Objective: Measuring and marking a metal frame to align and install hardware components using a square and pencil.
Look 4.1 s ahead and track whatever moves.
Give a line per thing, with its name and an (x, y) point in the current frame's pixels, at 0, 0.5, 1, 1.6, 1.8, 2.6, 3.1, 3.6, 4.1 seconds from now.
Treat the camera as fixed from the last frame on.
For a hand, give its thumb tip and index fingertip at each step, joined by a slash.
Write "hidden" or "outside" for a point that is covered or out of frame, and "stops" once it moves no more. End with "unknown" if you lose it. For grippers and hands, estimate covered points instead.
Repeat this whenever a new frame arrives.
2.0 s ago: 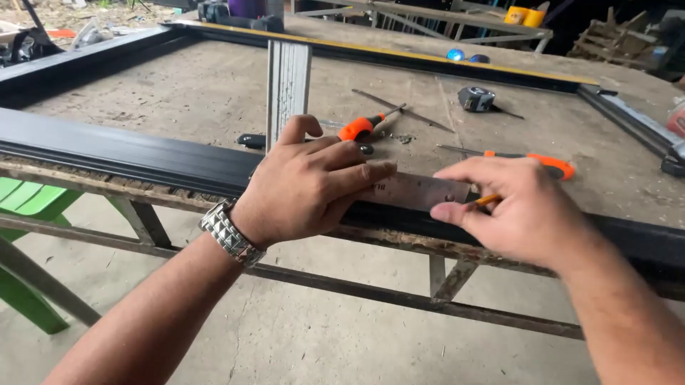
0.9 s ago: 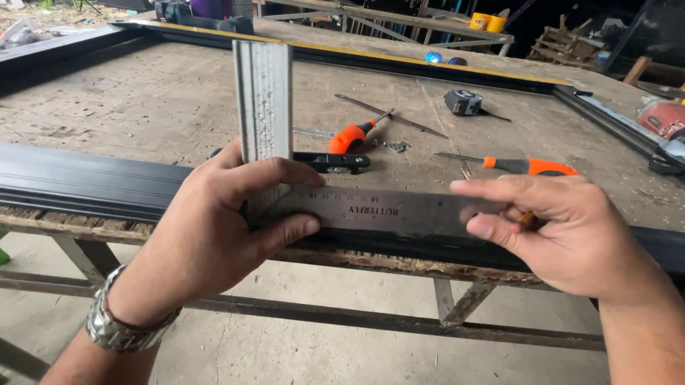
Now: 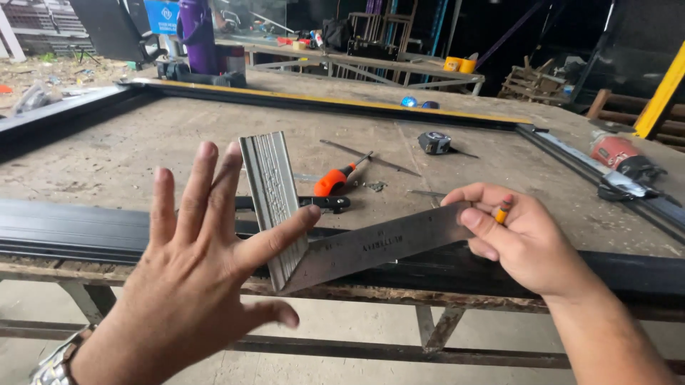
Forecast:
steel try square: (348, 252) (399, 297) (353, 236) (292, 229) (288, 231) (286, 234) (288, 231) (353, 257) (353, 250)
yellow pencil: (502, 213) (510, 203) (499, 259) (434, 289) (441, 294) (445, 304) (445, 305) (460, 238) (440, 231)
left hand: (300, 330)/(314, 207) outside/(367, 295) (361, 324)/(364, 262) (320, 284)/(297, 242) (319, 282)/(294, 242) (323, 285)/(293, 244) (324, 284)/(294, 243) (311, 259)/(321, 227) (293, 227)/(254, 138)
right hand: (464, 211)/(444, 208) (471, 201)/(472, 190) (522, 238)/(474, 245) (416, 290)/(441, 294) (431, 290)/(432, 287) (418, 285)/(439, 303) (416, 290)/(442, 307) (456, 281)/(421, 231) (435, 259)/(433, 266)

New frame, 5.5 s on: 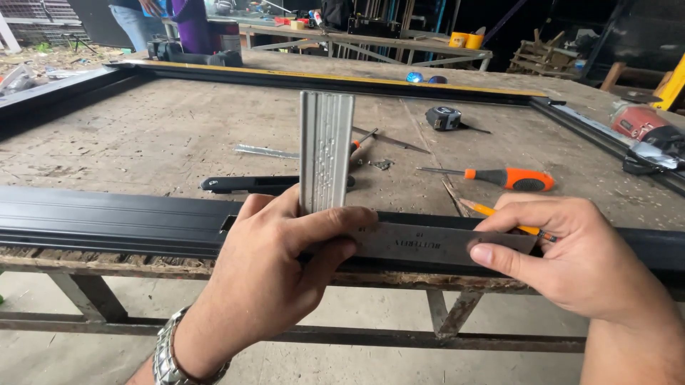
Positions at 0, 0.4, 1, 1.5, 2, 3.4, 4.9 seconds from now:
steel try square: (390, 241) (392, 241) (395, 240) (386, 238) (386, 239) (386, 236) (380, 229)
yellow pencil: (505, 219) (521, 215) (488, 323) (447, 304) (447, 307) (443, 302) (495, 319)
left hand: (346, 244)/(372, 224) (348, 243)/(369, 226) (351, 240)/(370, 224) (347, 239)/(365, 221) (347, 239)/(365, 221) (347, 236)/(364, 218) (346, 236)/(360, 214)
right hand: (476, 252)/(474, 246) (481, 249)/(478, 225) (480, 317)/(502, 293) (426, 294)/(433, 283) (425, 296)/(435, 290) (422, 291)/(432, 284) (473, 310)/(480, 303)

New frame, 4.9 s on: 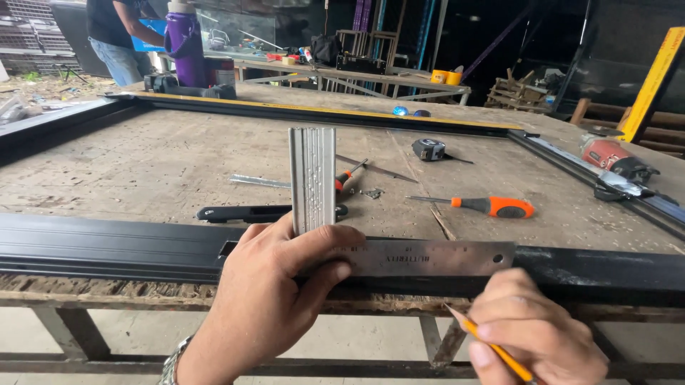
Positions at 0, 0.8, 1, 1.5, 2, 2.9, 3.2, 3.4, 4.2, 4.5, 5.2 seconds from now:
steel try square: (377, 258) (257, 260) (263, 258) (268, 258) (264, 262) (267, 261) (267, 260) (267, 260) (205, 275) (216, 270) (254, 289)
yellow pencil: (492, 345) (474, 331) (464, 322) (441, 318) (439, 319) (436, 317) (438, 316) (437, 316) (464, 223) stops
left hand: (343, 265)/(357, 243) (217, 288)/(205, 279) (217, 282)/(207, 271) (225, 285)/(217, 275) (225, 285)/(218, 275) (225, 284)/(217, 276) (226, 285)/(216, 275) (226, 284)/(216, 275) (172, 303)/(128, 298) (183, 301)/(155, 291) (207, 304)/(195, 297)
right hand: (471, 337)/(477, 330) (454, 314)/(453, 315) (451, 308)/(454, 308) (420, 305)/(425, 312) (417, 307)/(423, 309) (415, 304)/(421, 310) (416, 302)/(421, 307) (415, 303)/(420, 308) (462, 240)/(450, 235) (464, 240)/(454, 237) (463, 239)/(454, 239)

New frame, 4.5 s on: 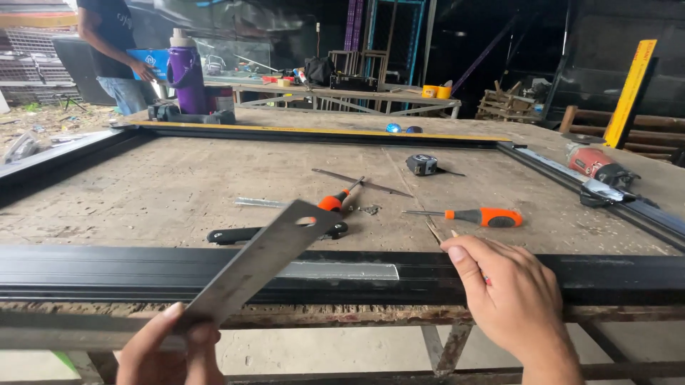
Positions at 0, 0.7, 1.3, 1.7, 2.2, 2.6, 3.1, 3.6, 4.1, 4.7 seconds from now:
steel try square: (230, 289) (265, 305) (266, 288) (242, 187) (247, 199) (333, 209) (346, 241) (398, 183) (407, 212) (400, 265)
yellow pencil: (456, 235) (456, 234) (457, 233) hidden hidden hidden (469, 234) (535, 217) (555, 222) (523, 246)
black sliding latch handle: (248, 234) (248, 234) (248, 234) (248, 234) (248, 234) (248, 234) (277, 235) (296, 235) (379, 266) (326, 259)
left hand: (201, 319)/(175, 311) (224, 321)/(213, 314) (221, 325)/(206, 309) (205, 190)/(216, 179) (219, 202)/(224, 187) (299, 208)/(309, 194) (303, 227)/(257, 134) (292, 249)/(298, 232) (384, 262)/(358, 264) (346, 270)/(338, 231)
right hand: (457, 251)/(448, 249) (456, 250)/(448, 250) (458, 249)/(452, 247) (462, 249)/(452, 246) (442, 237)/(446, 260) (426, 203)/(412, 197) (448, 234)/(455, 252) (504, 198)/(498, 212) (519, 207)/(510, 217) (492, 258)/(484, 251)

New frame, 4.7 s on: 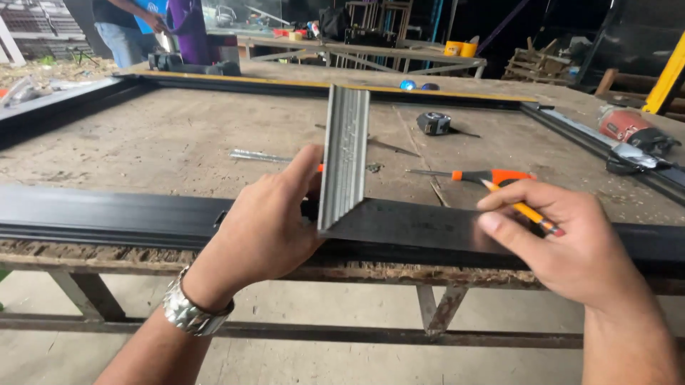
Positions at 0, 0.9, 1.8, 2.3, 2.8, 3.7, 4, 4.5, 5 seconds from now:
steel try square: (391, 222) (425, 204) (413, 223) (413, 220) (422, 216) (438, 225) (437, 222) (435, 217) (439, 217)
yellow pencil: (522, 207) (536, 205) (534, 210) (536, 209) (542, 207) (560, 211) stops
black sliding latch handle: (312, 212) (353, 232) (335, 227) (335, 224) stops
left hand: (332, 224)/(323, 183) (317, 251)/(320, 221) (311, 242)/(316, 226) (311, 241)/(317, 224) (311, 241)/(316, 227) (310, 237)/(313, 222) (309, 238)/(314, 223) (310, 235)/(318, 224) (306, 235)/(314, 214)
right hand: (487, 219)/(481, 211) (508, 202)/(502, 218) (496, 214)/(492, 209) (497, 207)/(496, 205) (502, 206)/(502, 205) (521, 206)/(521, 209) (521, 206)/(518, 207) (521, 205)/(520, 201) (523, 205)/(523, 201)

